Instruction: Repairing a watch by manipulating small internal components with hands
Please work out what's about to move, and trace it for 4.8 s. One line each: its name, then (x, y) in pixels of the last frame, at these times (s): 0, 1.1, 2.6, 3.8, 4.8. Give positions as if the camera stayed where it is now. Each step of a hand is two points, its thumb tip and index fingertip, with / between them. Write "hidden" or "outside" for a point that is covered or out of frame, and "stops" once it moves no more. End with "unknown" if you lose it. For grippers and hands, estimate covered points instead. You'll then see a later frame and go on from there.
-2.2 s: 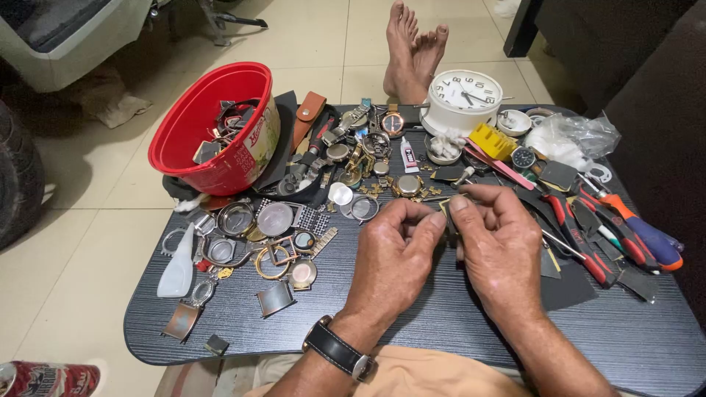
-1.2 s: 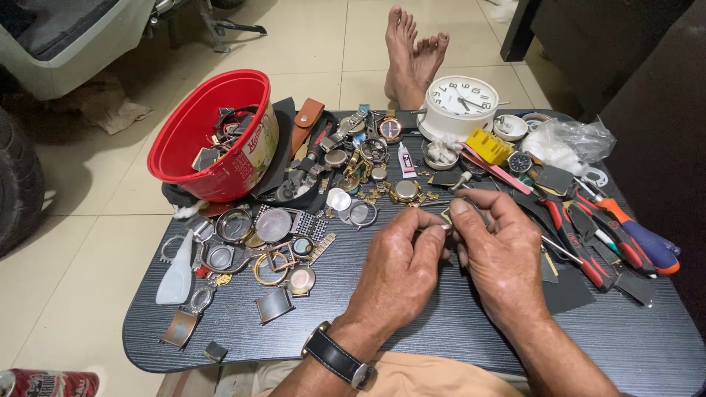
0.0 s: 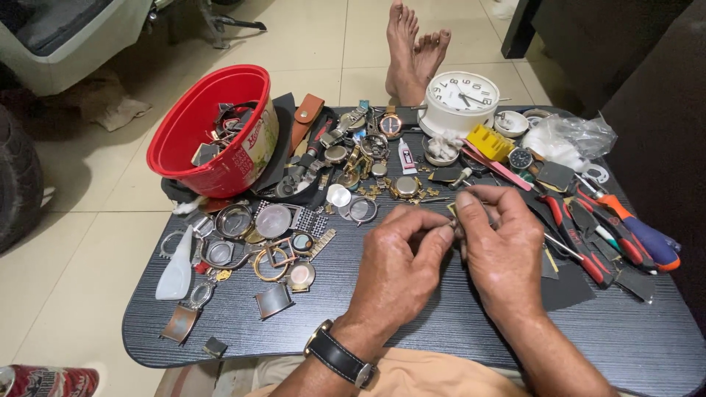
small metal watch case: (453, 228) hidden hidden (437, 232) (447, 235)
left hand: (445, 233)/(452, 229) (433, 223)/(441, 218) (454, 230)/(447, 238) (425, 217)/(437, 222) (433, 228)/(448, 226)
right hand: (468, 199)/(469, 191) (450, 213)/(461, 193) (456, 209)/(449, 201) (450, 222)/(456, 199) (463, 207)/(459, 194)

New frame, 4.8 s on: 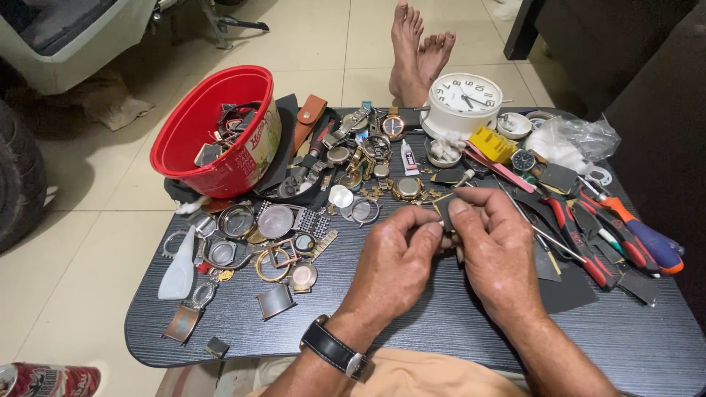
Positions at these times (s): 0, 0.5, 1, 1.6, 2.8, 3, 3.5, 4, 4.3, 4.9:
left hand: (431, 228)/(447, 226) (434, 224)/(448, 218) (438, 225)/(448, 224) (443, 226)/(446, 230) (436, 227)/(441, 228) (437, 232)/(445, 231) stops

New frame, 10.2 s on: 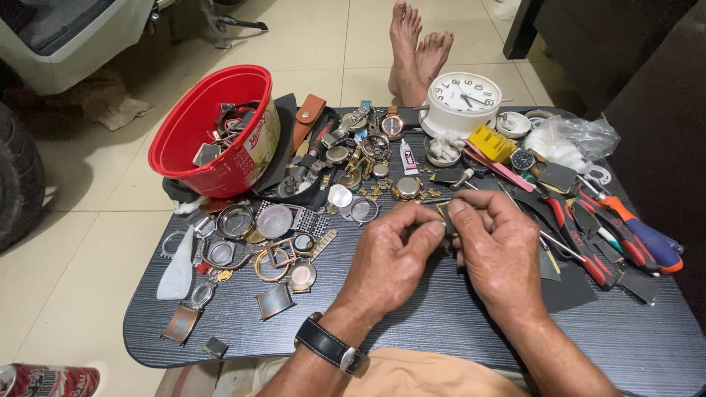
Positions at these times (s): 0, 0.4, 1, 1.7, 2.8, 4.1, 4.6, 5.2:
left hand: (436, 231)/(444, 233) (437, 233)/(447, 236) (438, 228)/(447, 232) (451, 228)/(452, 227) (438, 232)/(450, 233) (431, 226)/(438, 231) (436, 231)/(445, 238) (433, 232)/(442, 237)
right hand: (457, 207)/(457, 197) (460, 205)/(460, 194) (460, 204)/(460, 195) (462, 203)/(459, 195) (458, 210)/(457, 201) (473, 204)/(469, 197) (455, 209)/(458, 200) (455, 211)/(456, 202)

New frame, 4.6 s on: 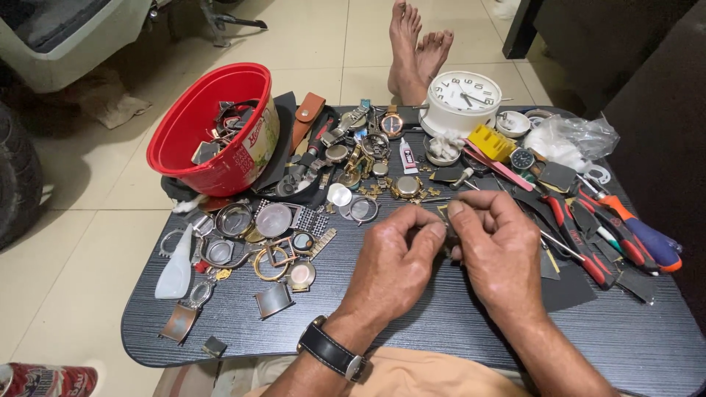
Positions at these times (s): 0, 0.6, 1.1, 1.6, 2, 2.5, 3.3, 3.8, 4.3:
small dark sanding pad with yellow edge: (449, 218) (448, 218) (452, 215) (454, 216) (453, 215) (454, 217) (462, 212) (451, 217) (449, 218)
left hand: (437, 231)/(446, 237) (435, 231)/(443, 237) (439, 226)/(447, 239) (434, 218)/(447, 230) (435, 221)/(448, 237) (428, 213)/(443, 228) (450, 230)/(451, 236) (441, 231)/(452, 232) (440, 228)/(448, 230)
right hand: (457, 209)/(459, 200) (456, 211)/(457, 201) (459, 204)/(458, 197) (459, 205)/(459, 198) (461, 204)/(460, 199) (461, 206)/(458, 198) (477, 196)/(475, 191) (460, 207)/(460, 198) (460, 207)/(461, 197)

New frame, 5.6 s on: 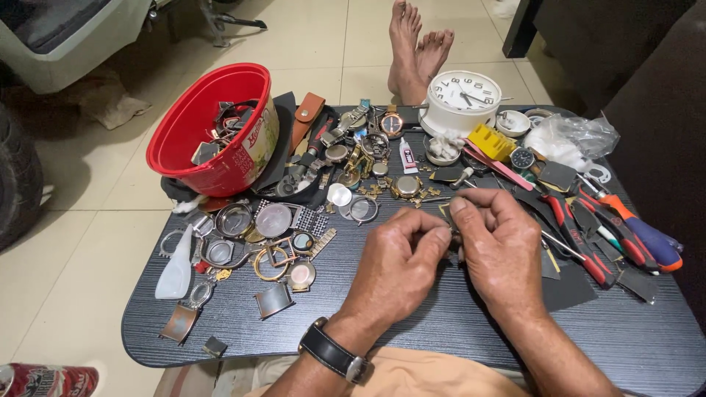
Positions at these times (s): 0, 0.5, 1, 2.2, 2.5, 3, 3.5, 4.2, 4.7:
small metal watch case: (453, 238) (448, 233) (448, 226) (457, 229) (443, 236) (447, 234) (451, 232) (445, 239) (443, 223)
left hand: (442, 237)/(446, 243) (441, 223)/(449, 239) (434, 220)/(449, 230) (448, 235)/(456, 234) (438, 225)/(446, 226) (460, 237)/(460, 233) (444, 229)/(452, 235) (435, 229)/(446, 236) (433, 221)/(440, 232)
right hand: (458, 209)/(457, 204) (457, 205)/(459, 195) (463, 204)/(463, 194) (471, 198)/(469, 191) (455, 207)/(456, 198) (462, 200)/(460, 191) (463, 201)/(462, 192) (456, 209)/(454, 200) (461, 200)/(464, 192)

